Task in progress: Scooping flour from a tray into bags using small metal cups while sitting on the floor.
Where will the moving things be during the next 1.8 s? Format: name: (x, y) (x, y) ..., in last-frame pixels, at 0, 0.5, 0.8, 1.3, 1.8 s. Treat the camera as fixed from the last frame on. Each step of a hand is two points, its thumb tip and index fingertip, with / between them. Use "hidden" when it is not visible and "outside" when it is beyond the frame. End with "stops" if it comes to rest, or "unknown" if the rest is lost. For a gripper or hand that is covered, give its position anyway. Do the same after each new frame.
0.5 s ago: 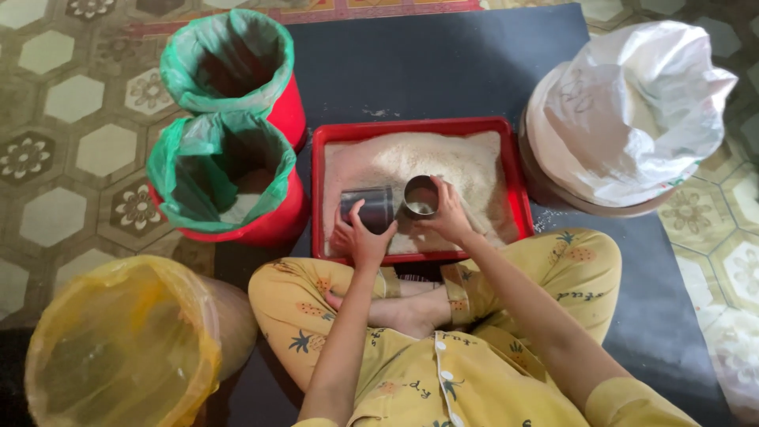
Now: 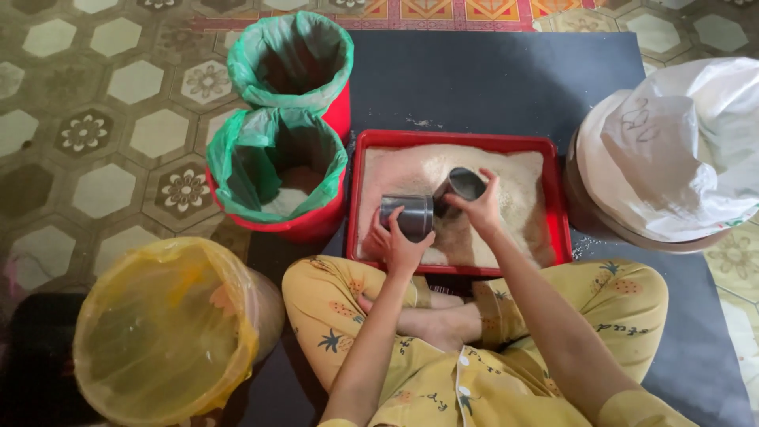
small shiny metal cup: (459, 191) (367, 103) (319, 93) (397, 112) (502, 232)
right hand: (442, 197)/(481, 168) (359, 146)/(327, 92) (295, 124)/(274, 121) (385, 143)/(365, 116) (505, 228)/(516, 238)

